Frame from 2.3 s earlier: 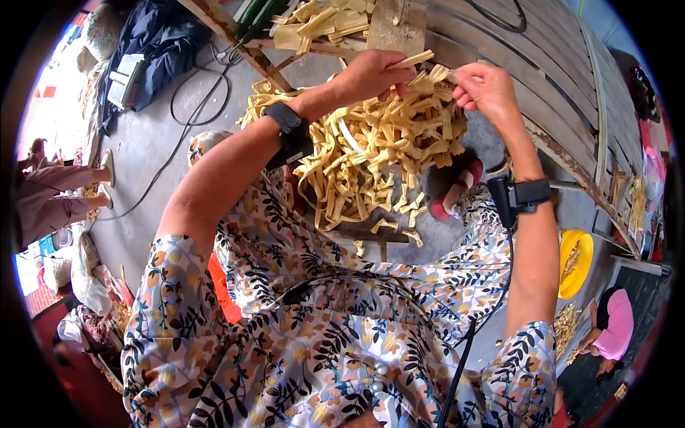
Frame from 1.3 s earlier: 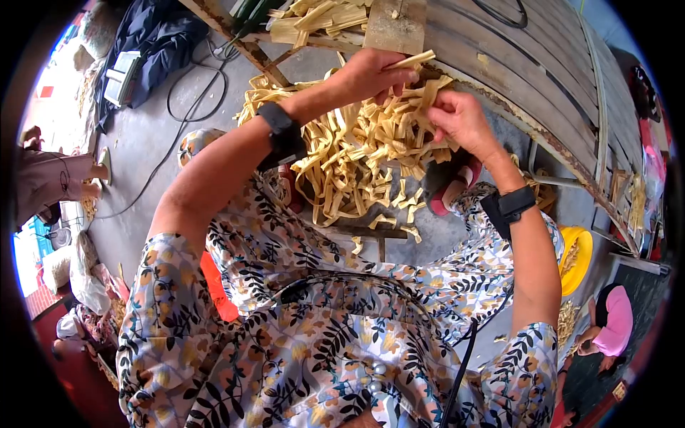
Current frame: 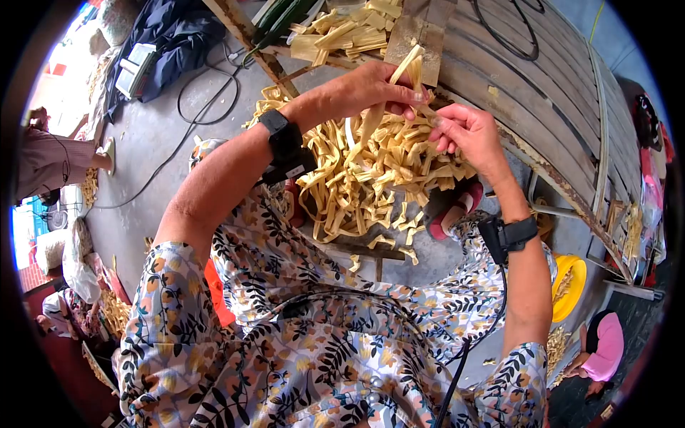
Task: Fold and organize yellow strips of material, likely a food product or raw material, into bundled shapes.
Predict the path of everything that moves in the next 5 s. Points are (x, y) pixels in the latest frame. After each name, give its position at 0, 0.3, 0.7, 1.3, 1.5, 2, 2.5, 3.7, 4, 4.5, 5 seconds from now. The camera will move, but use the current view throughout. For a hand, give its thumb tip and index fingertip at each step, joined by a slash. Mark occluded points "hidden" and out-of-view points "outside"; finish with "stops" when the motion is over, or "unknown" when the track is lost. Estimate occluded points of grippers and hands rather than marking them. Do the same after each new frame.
yellow tofu skin strip: (400, 71) (394, 79) (423, 132) (435, 111) (425, 110) (400, 97) (398, 48) (411, 3) (412, 7) (391, 10) (413, 40)
left hand: (422, 96)/(426, 100) (402, 104)/(397, 113) (420, 148)/(407, 155) (414, 112)/(421, 101) (412, 109)/(414, 101) (380, 85)/(378, 91) (408, 71)/(407, 71) (419, 17)/(420, 17) (416, 21)/(416, 20) (400, 24)/(397, 27) (397, 35)/(394, 59)
right hand: (440, 119)/(434, 121) (449, 140)/(451, 140) (430, 118)/(426, 121) (430, 93)/(422, 108) (424, 102)/(421, 122) (418, 133)/(423, 123) (426, 90)/(423, 84) (435, 22)/(436, 22) (437, 30)/(437, 31) (449, 58)/(442, 70) (432, 115)/(436, 105)

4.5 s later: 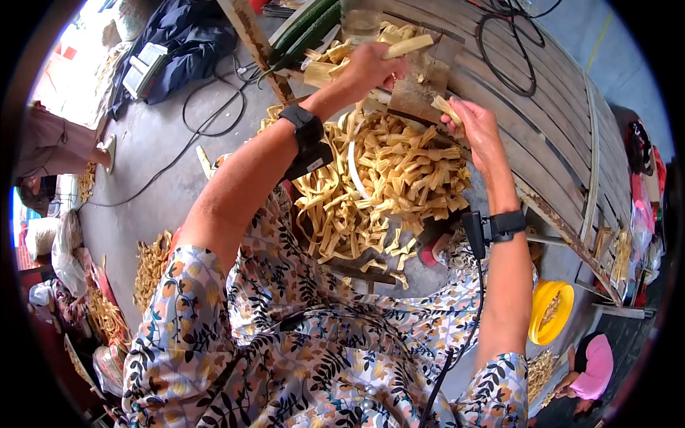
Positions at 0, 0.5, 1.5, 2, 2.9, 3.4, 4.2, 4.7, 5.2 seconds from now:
yellow tofu skin strip: (402, 48) (422, 83) (448, 155) (411, 161) (420, 113) (427, 119) (428, 123) (418, 127) (431, 90)
left hand: (410, 62)/(406, 65) (409, 77)/(402, 99) (419, 137)/(408, 162) (425, 161)/(427, 169) (412, 122)/(409, 129) (414, 119)/(416, 135) (409, 124)/(406, 145) (405, 135)/(411, 144) (408, 81)/(411, 99)
right hand: (452, 99)/(444, 108) (431, 150)/(436, 142) (441, 136)/(413, 144) (405, 171)/(405, 149) (424, 129)/(419, 116) (460, 112)/(457, 113) (424, 122)/(420, 119) (439, 117)/(432, 118) (463, 87)/(463, 94)

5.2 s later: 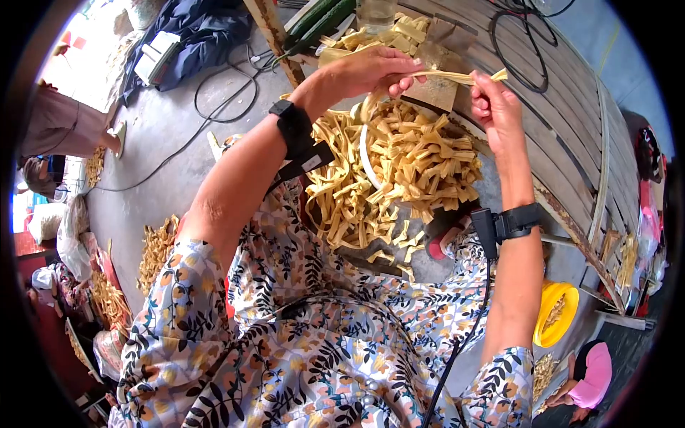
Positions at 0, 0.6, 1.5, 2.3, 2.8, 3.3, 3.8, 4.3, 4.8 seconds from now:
yellow tofu skin strip: (444, 76) (445, 58) (449, 44) (440, 47) (423, 63) (416, 94) (456, 123) (434, 136) (432, 129)
knotted yellow tofu skin piece: hidden hidden hidden hidden (466, 109) (451, 142) hidden hidden hidden
left hand: (422, 65)/(425, 83) (425, 54)/(421, 62) (431, 39)/(427, 44) (422, 43)/(417, 45) (420, 62)/(426, 66) (421, 89)/(426, 97) (439, 119)/(447, 113) (419, 115)/(416, 120) (436, 132)/(445, 149)
right hand: (476, 74)/(476, 81) (470, 60)/(468, 64) (473, 48)/(471, 51) (462, 55)/(463, 60) (471, 98)/(463, 109) (448, 129)/(448, 146) (457, 102)/(453, 108) (435, 147)/(419, 153) (422, 133)/(418, 121)

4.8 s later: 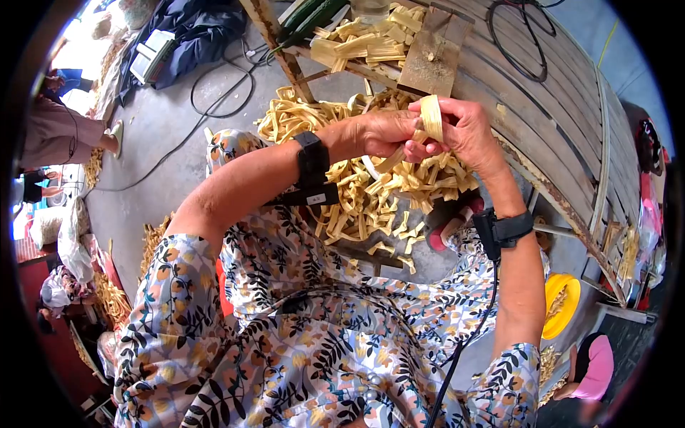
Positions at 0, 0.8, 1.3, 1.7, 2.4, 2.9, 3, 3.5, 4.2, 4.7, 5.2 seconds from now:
yellow tofu skin strip: (430, 118) (425, 101) (455, 89) (448, 93) (446, 91) (448, 87) (450, 88) (451, 92) (442, 61) (445, 37) (444, 36)
left hand: (434, 120)/(443, 138) (434, 110)/(424, 97) (440, 88)/(442, 99) (434, 103)/(433, 109) (442, 98)/(447, 110) (451, 100)/(437, 110) (451, 101)/(437, 111) (434, 107)/(437, 121) (416, 53)/(413, 66) (425, 29)/(420, 41) (423, 28)/(420, 39)
right hand: (420, 122)/(415, 110) (427, 111)/(428, 105) (468, 82)/(466, 80) (467, 82)/(464, 83) (451, 84)/(447, 87) (456, 80)/(452, 82) (457, 79)/(454, 83) (444, 92)/(444, 89) (469, 66)/(468, 65) (471, 41)/(469, 42) (469, 41)/(468, 43)

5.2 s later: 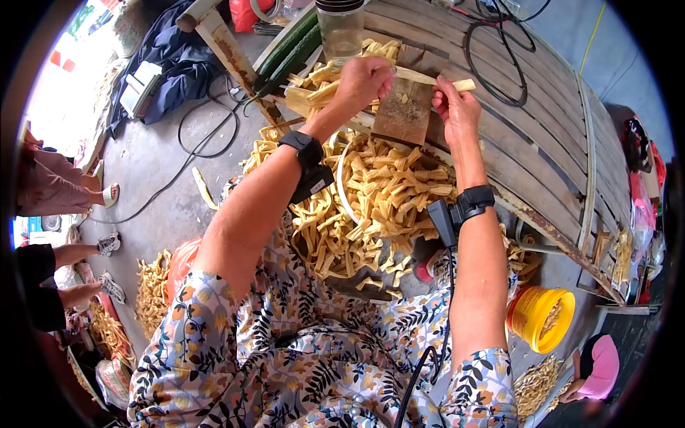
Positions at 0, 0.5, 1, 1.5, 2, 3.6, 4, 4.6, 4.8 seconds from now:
yellow tofu skin strip: (415, 76) (383, 72) hidden hidden hidden hidden hidden hidden hidden
knotted yellow tofu skin piece: hidden (446, 114) (422, 184) hidden hidden hidden hidden hidden hidden
long yellow tofu skin strip: hidden hidden hidden hidden hidden hidden (356, 249) (376, 219) (383, 245)
left hand: (394, 70)/(391, 82) (371, 71)/(374, 80) (324, 69)/(316, 65) (304, 210)/(303, 210) (312, 212)/(314, 211) unknown
right hand: (441, 78)/(441, 80) (450, 100)/(443, 111) (440, 150)/(443, 157) (397, 172)/(393, 171) (402, 178)/(400, 179) unknown

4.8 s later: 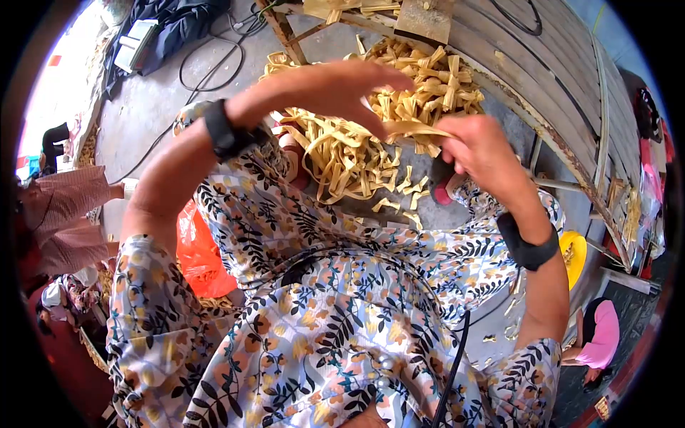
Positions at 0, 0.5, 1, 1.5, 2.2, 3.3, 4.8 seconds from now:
long yellow tofu skin strip: (415, 129) (433, 76) (440, 73) (432, 90) (447, 64) (452, 40) (467, 46)
left hand: (386, 133)/(415, 86) (426, 89)/(426, 81) (406, 75)/(410, 65) (428, 69)/(413, 58) (440, 54)/(458, 91) (440, 27)/(442, 37) (443, 47)/(450, 65)
right hand: (444, 141)/(442, 143) (450, 77)/(442, 67) (453, 65)/(458, 79) (437, 107)/(436, 110) (433, 73)/(429, 52) (471, 36)/(466, 28) (500, 34)/(495, 37)

